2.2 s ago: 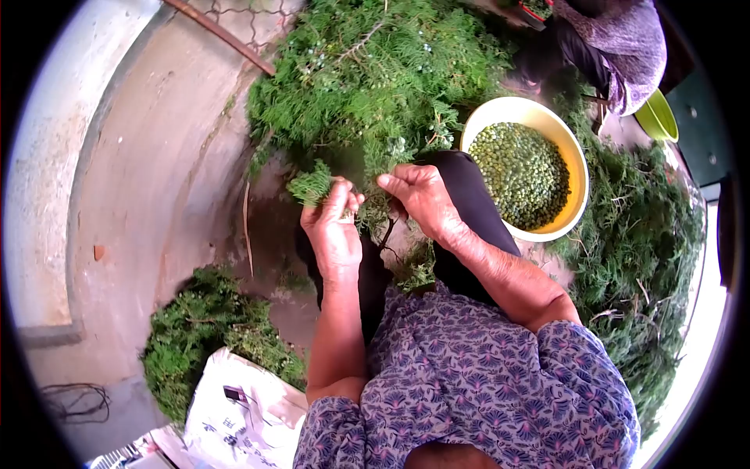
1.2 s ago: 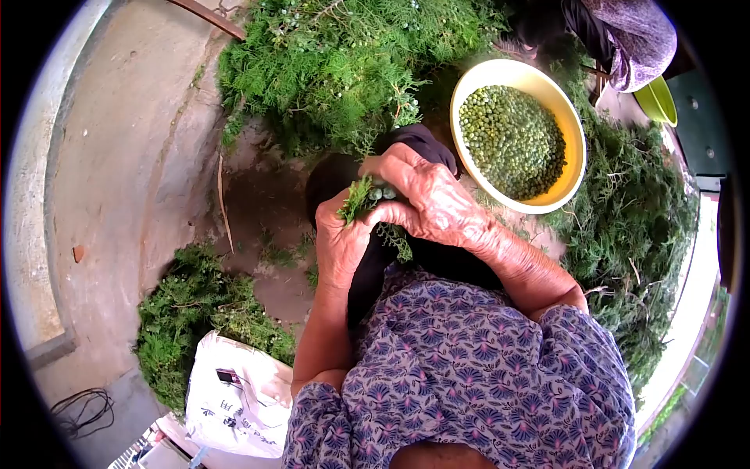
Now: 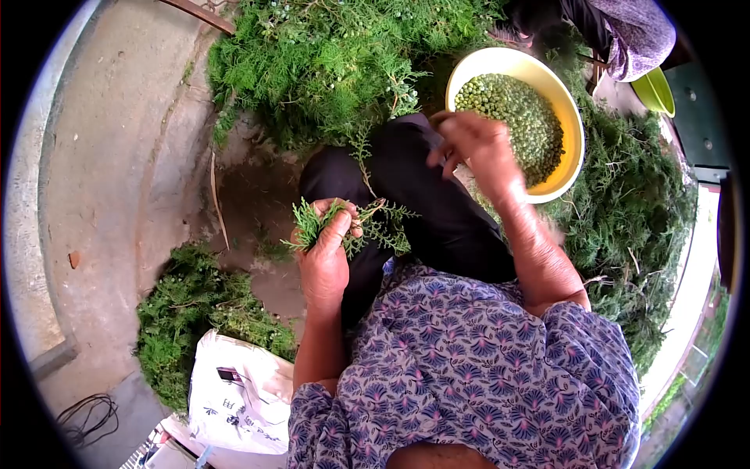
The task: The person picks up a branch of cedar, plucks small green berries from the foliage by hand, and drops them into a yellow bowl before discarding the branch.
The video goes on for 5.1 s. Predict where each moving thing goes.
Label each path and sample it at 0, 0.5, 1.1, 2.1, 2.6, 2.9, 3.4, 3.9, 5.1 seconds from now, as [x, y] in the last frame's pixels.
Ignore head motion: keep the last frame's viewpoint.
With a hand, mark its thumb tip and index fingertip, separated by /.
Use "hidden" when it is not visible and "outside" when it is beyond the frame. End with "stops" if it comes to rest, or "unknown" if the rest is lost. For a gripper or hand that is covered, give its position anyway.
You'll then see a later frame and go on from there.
small cedar sprig: [354, 223] [341, 226] [349, 196] [337, 179] [333, 191] [331, 194] [333, 192] [336, 199] [331, 194]
left hand: [339, 212]/[343, 205] [327, 201]/[334, 202] [361, 153]/[342, 153] [329, 172]/[329, 163] [334, 178]/[334, 175] [331, 182]/[333, 178] [338, 189]/[343, 185] [333, 183]/[337, 182] [354, 191]/[350, 191]
right hand: [444, 126]/[435, 120] [371, 209]/[371, 171] [372, 218]/[359, 189] [357, 164]/[350, 154] [348, 172]/[340, 159] [350, 156]/[343, 146] [347, 150]/[345, 142] [341, 168]/[336, 166] [346, 143]/[346, 137]

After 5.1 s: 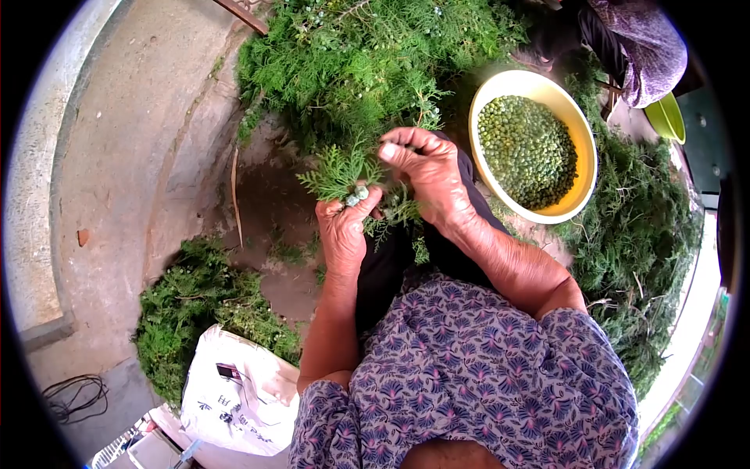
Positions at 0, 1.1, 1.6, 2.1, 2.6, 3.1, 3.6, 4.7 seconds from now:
left hand: [386, 196]/[382, 196] [349, 187]/[347, 184] [359, 185]/[357, 177] [366, 183]/[366, 180] [361, 180]/[364, 181] [352, 173]/[353, 177] [355, 172]/[354, 173] [378, 183]/[376, 183]
right hand: [384, 149]/[384, 144] [392, 165]/[384, 166] [377, 169]/[369, 166] [375, 173]/[367, 167] [376, 164]/[366, 160] [398, 155]/[383, 152] [373, 198]/[369, 191] [367, 196]/[355, 176]

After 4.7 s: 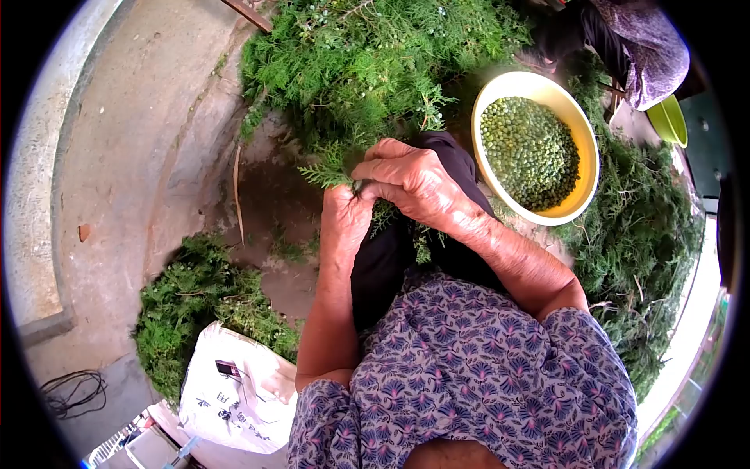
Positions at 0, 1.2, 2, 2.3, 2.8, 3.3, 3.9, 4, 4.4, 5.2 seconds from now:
small cedar sprig: [361, 193] [370, 206] [335, 238] [334, 246] [387, 241] stops
bushy cedar branch with berries: hidden hidden [392, 118] [385, 129] [329, 130] [325, 139] [330, 153] [330, 159] [332, 174] [319, 170]
left hand: [380, 181]/[378, 181] [339, 214]/[325, 199] [311, 264]/[305, 257] [308, 274]/[306, 272] [249, 264]/[229, 253] [344, 148]/[345, 151] [348, 174]/[346, 161] [346, 174]/[344, 161] [343, 187]/[341, 166] [342, 162]/[351, 158]
right hand: [369, 194]/[357, 174] [561, 133]/[559, 123] [408, 138]/[416, 120] [390, 179]/[395, 153] [372, 170]/[377, 159] [371, 179]/[374, 165] [370, 182]/[368, 167] [367, 185]/[367, 169] [380, 181]/[369, 172] [360, 191]/[355, 167]

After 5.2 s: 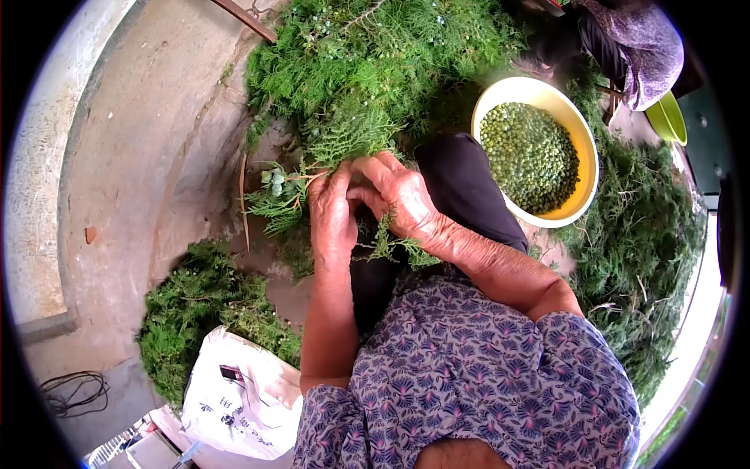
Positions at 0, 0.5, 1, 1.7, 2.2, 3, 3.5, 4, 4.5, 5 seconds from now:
bushy cedar branch with berries: [322, 174] [326, 175] [337, 183] [344, 201] [347, 205] [351, 201] [357, 198] [349, 205] [352, 217] [361, 213]
left hand: [344, 166]/[353, 163] [345, 162]/[357, 168] [329, 167]/[338, 170] [301, 195]/[309, 185] [306, 191]/[321, 205] [310, 195]/[333, 206] [316, 192]/[341, 203] [335, 192]/[365, 200] [377, 199]/[388, 207] [368, 188]/[367, 183]
right hand: [361, 193]/[356, 170] [354, 218]/[347, 211] [543, 104]/[521, 91] [406, 149]/[394, 138] [388, 182]/[375, 159] [406, 141]/[404, 127] [404, 145]/[394, 137] [529, 95]/[502, 84] [379, 163]/[360, 156] [410, 153]/[401, 131]

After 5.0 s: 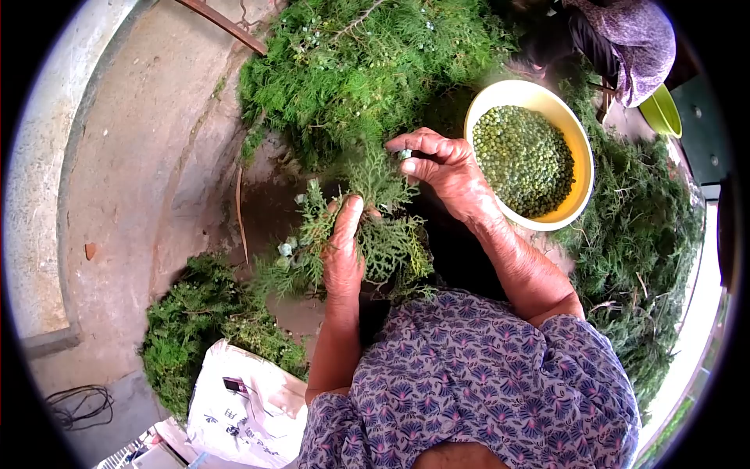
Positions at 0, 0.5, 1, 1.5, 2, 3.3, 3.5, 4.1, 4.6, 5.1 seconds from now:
left hand: [360, 204]/[360, 198] [378, 200]/[368, 193] [383, 206]/[377, 201] [384, 205]/[379, 206] [392, 216]/[373, 225] [367, 211]/[371, 213] [367, 210]/[371, 212] [377, 213]/[373, 214] [380, 208]/[380, 206] [398, 211]/[399, 209]
right hand: [401, 168]/[391, 146] [404, 166]/[397, 155] [409, 146]/[400, 162] [392, 198]/[390, 180] [398, 153]/[388, 156] [392, 172]/[371, 180] [388, 183]/[374, 188] [446, 139]/[440, 134] [469, 146]/[459, 134] [439, 167]/[434, 160]

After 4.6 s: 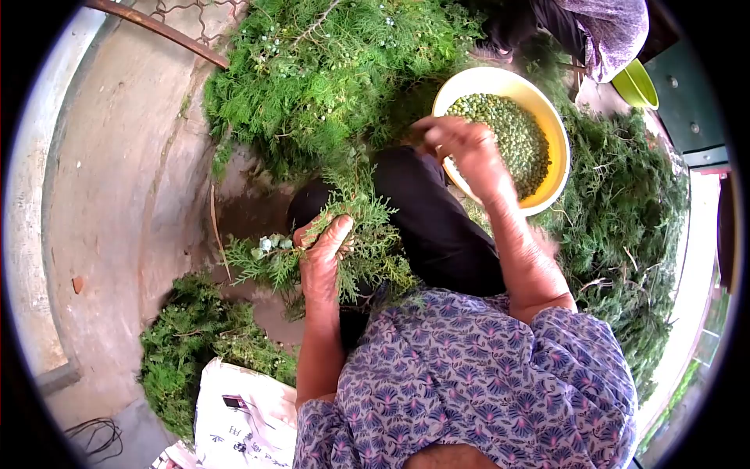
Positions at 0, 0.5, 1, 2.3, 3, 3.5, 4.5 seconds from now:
bushy cedar branch with berries: [334, 240] [336, 241] [322, 246] [301, 249] [282, 228] [306, 221] [317, 226]
left hand: [343, 215]/[345, 214] [361, 217]/[364, 214] [366, 204]/[369, 207] [306, 247]/[309, 239] [294, 225]/[293, 230] [310, 220]/[307, 214] [316, 226]/[316, 219]
right hand: [430, 141]/[419, 130] [401, 166]/[394, 160] [362, 206]/[347, 175] [349, 245]/[346, 238] [343, 269]/[332, 258] [328, 206]/[318, 184] [337, 164]/[329, 170]

